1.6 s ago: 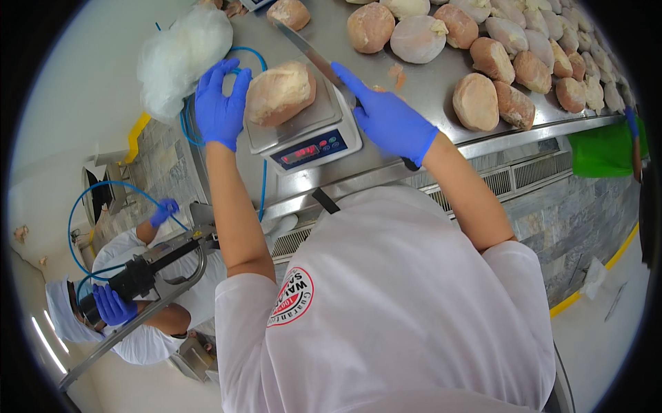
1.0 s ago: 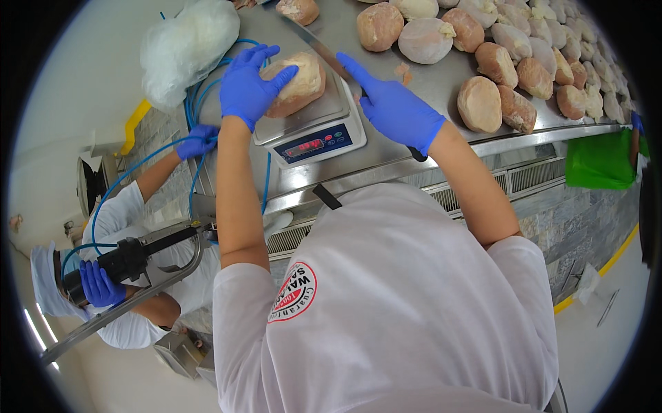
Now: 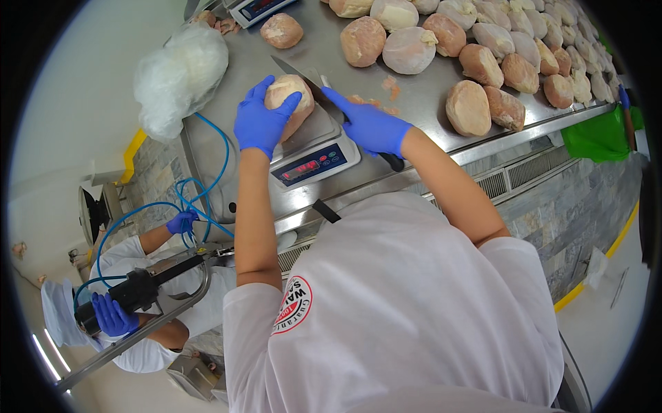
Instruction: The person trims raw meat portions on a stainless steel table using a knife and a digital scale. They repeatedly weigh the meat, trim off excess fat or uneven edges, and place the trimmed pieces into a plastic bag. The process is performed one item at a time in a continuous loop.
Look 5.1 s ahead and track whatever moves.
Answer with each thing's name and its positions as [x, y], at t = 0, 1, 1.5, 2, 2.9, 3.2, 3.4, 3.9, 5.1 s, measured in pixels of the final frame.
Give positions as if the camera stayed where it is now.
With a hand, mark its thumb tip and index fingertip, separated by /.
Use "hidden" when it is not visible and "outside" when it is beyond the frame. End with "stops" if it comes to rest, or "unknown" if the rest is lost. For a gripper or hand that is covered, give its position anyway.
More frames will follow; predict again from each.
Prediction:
large black-handled knife: [327, 101] [344, 70] [358, 92] hidden hidden hidden hidden [338, 114] [338, 114]
meat portion with pale fat cap: [287, 106] [282, 107] [280, 109] [261, 125] [172, 207] [170, 178] [170, 178] hidden hidden
large pink meat portion with fat cap: [468, 108] [468, 108] [468, 108] [468, 108] [468, 108] [468, 108] [468, 108] [468, 108] [319, 113]
left hand: [295, 96]/[269, 79] [261, 99]/[239, 80] [283, 113]/[261, 94] [281, 126]/[265, 113] [205, 204]/[217, 195] [212, 187]/[216, 185] [193, 172]/[195, 167] [184, 168]/[183, 158] [273, 82]/[306, 73]
right hand: [353, 123]/[329, 87] [368, 108]/[358, 67] [386, 127]/[380, 94] [269, 108]/[268, 79] [196, 213]/[191, 198] [194, 209]/[187, 198] [194, 205]/[189, 197] [326, 109]/[332, 98] [335, 128]/[330, 96]

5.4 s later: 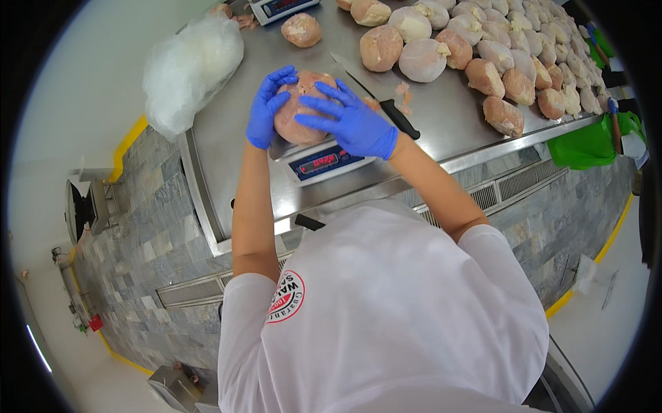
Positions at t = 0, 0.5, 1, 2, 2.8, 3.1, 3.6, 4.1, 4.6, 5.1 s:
large black-handled knife: [376, 98] [376, 84] [391, 55] [320, 89] [321, 105] [305, 111] [322, 95] [289, 87] [341, 93] [307, 80]
large pink meat portion with fat cap: [305, 107] [303, 106] [309, 97] [295, 105] [312, 111] [319, 112] [312, 101] [324, 113] [317, 100] [320, 98]
left hand: [290, 93]/[292, 71] [260, 66]/[260, 43] [322, 111]/[289, 75] [292, 115]/[266, 90] [303, 113]/[304, 86] [305, 105]/[307, 84] [312, 107]/[287, 78] [319, 113]/[304, 75] [328, 113]/[293, 84] [320, 115]/[299, 89]
right hand: [341, 122]/[305, 114] [395, 120]/[404, 93] [393, 98]/[402, 75] [366, 108]/[368, 73] [361, 103]/[341, 69] [343, 109]/[323, 79] [359, 107]/[348, 65] [332, 90]/[321, 67] [386, 103]/[376, 65] [332, 93]/[322, 63]

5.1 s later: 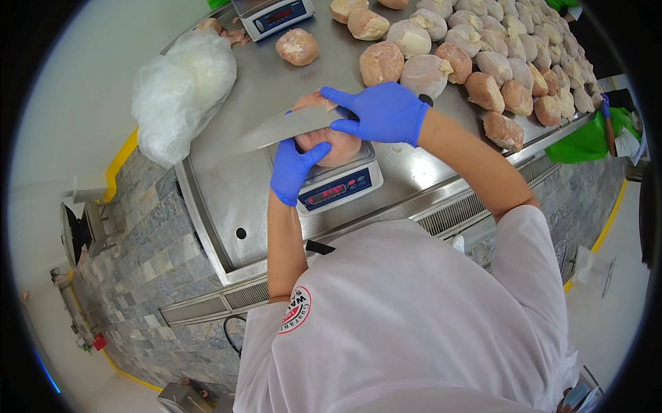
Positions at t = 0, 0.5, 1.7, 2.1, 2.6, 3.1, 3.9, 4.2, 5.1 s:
large black-handled knife: [316, 119] [313, 123] [310, 125] [299, 119] [380, 97] [357, 103] [388, 92] [378, 105] [366, 109]
large pink meat portion with fat cap: [326, 130] [321, 131] [314, 137] [313, 142] [307, 139] [309, 137] [313, 157] stops
left hand: [326, 148]/[300, 118] [314, 140]/[296, 107] [314, 140]/[288, 108] [310, 147]/[290, 107] [255, 124]/[237, 90] [269, 132]/[285, 139] [247, 158]/[231, 143] [255, 162]/[253, 152] [220, 163]/[201, 146]
right hand: [339, 128]/[326, 94] [349, 128]/[340, 97] [344, 140]/[339, 108] [334, 126]/[329, 103] [381, 123]/[384, 101] [348, 120]/[343, 113] [378, 117]/[387, 92] [364, 131]/[367, 111] [366, 132]/[369, 110]

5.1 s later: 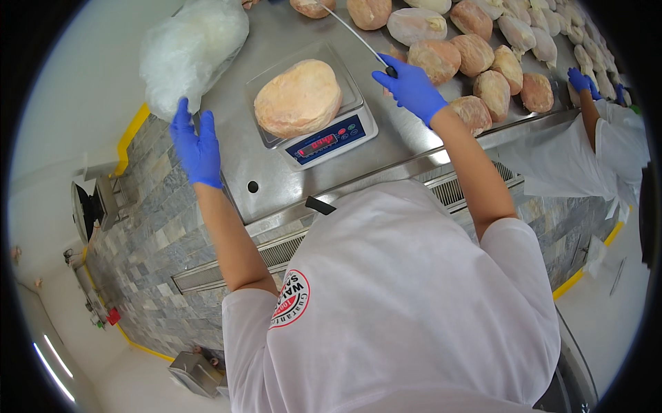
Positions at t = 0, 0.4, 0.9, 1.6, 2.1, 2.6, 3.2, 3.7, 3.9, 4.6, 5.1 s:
large black-handled knife: [376, 56] [374, 76] [333, 57] [306, 44] [314, 55] [343, 67] [314, 57] [321, 64] [316, 65] [316, 73] [319, 78]
large pink meat portion with fat cap: [298, 98] [308, 77] [306, 77] [300, 74] [287, 77] [289, 78] [294, 76] [293, 79] [292, 78] [283, 86] [283, 86]
left hand: [216, 114]/[196, 99] [322, 82]/[281, 54] [312, 71]/[283, 51] [309, 67]/[277, 52] [299, 63]/[268, 52] [298, 71]/[276, 46] [309, 72]/[278, 51] [308, 74]/[279, 54] [307, 67]/[274, 52] [281, 56]/[261, 47] [279, 57]/[257, 50]
right hand: [376, 78]/[379, 57] [419, 125]/[392, 83] [383, 101]/[342, 59] [340, 75]/[305, 43] [344, 85]/[312, 47] [370, 96]/[343, 56] [344, 82]/[310, 46] [335, 84]/[312, 49] [332, 83]/[310, 49] [341, 109]/[319, 61] [334, 100]/[314, 59]

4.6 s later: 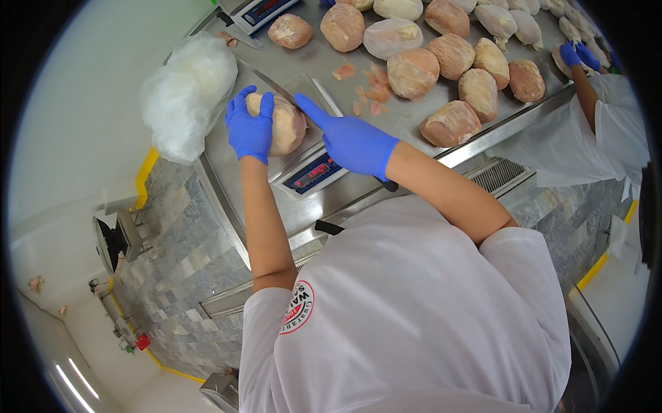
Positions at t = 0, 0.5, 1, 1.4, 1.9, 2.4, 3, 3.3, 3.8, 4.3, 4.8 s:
large black-handled knife: [302, 108] [308, 111] [334, 100] [295, 112] [342, 119] [353, 106] [333, 96] [325, 93] [288, 91] [306, 99] [279, 96]
left hand: [271, 95]/[252, 88] [269, 96]/[249, 91] [262, 92]/[248, 75] [277, 103]/[246, 93] [262, 106]/[242, 88] [253, 111]/[243, 89] [243, 108]/[225, 87] [287, 108]/[250, 88] [291, 107]/[248, 95] [265, 93]/[236, 87] [265, 91]/[243, 90]
right hand: [330, 138]/[303, 97] [325, 130]/[301, 93] [349, 124]/[327, 86] [318, 134]/[296, 95] [335, 146]/[310, 107] [352, 123]/[340, 84] [359, 123]/[339, 82] [349, 119]/[324, 76] [309, 112]/[286, 77] [331, 117]/[298, 79] [294, 117]/[272, 77]

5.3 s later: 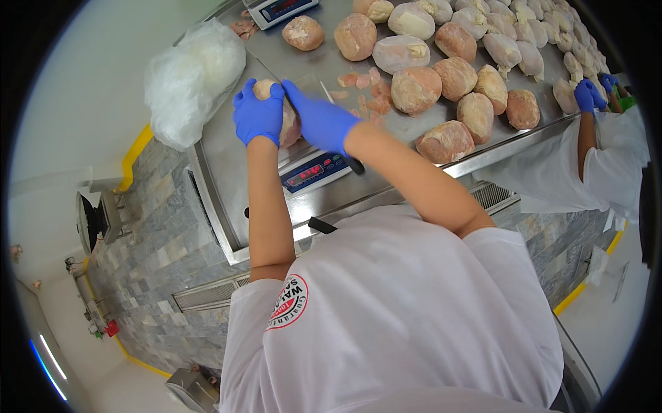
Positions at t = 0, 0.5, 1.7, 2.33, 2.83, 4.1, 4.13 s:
large black-handled knife: [295, 108] [320, 123] [348, 96] [333, 101] [299, 92] stops
left hand: [278, 86]/[250, 82] [275, 88]/[247, 83] [248, 87]/[237, 61] [286, 106]/[258, 79] [300, 117]/[265, 86] [295, 109]/[259, 86] [295, 108]/[258, 86]
right hand: [302, 117]/[289, 78] [329, 135]/[311, 96] [356, 115]/[344, 77] [348, 120]/[328, 76] [310, 106]/[290, 66] [303, 109]/[292, 70] [302, 108]/[291, 69]

